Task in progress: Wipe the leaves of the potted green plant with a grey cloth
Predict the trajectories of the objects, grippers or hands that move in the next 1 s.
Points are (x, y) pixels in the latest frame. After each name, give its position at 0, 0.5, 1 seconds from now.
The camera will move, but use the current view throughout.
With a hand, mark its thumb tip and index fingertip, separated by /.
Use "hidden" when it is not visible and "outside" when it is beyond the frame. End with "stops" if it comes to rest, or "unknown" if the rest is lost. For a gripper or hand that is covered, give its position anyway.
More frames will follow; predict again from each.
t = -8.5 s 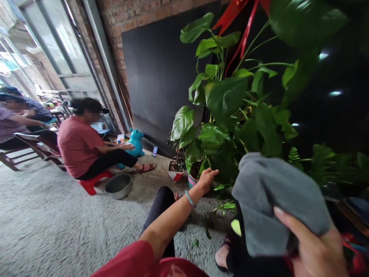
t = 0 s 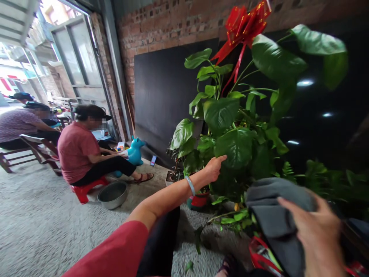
grey cloth: hidden (246, 224) (223, 180)
left hand: (227, 156)/(228, 158) (216, 163)/(216, 155) (209, 159)/(206, 160)

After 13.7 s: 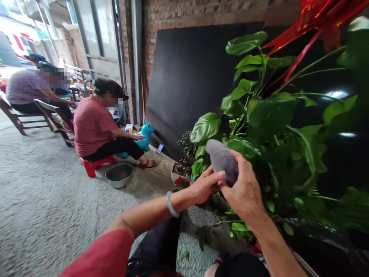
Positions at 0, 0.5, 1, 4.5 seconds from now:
grey cloth: (223, 162) (239, 182) (271, 187) (213, 167)
left hand: (223, 171)/(226, 166) (252, 165)/(242, 157) (307, 178)/(312, 174) (221, 160)/(230, 152)
right hand: (227, 176)/(235, 150) (318, 211)/(315, 201) (285, 180)/(277, 176) (287, 197)/(287, 193)

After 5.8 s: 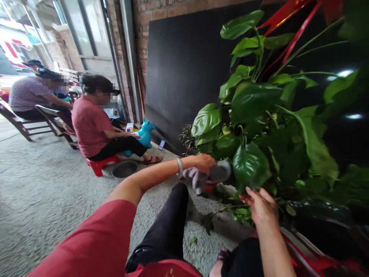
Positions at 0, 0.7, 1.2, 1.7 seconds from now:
grey cloth: (205, 175) (205, 146) (204, 119) (192, 189)
right hand: (244, 189)/(253, 190) (259, 191)/(266, 192) (256, 220)/(256, 216) (250, 220)/(247, 218)

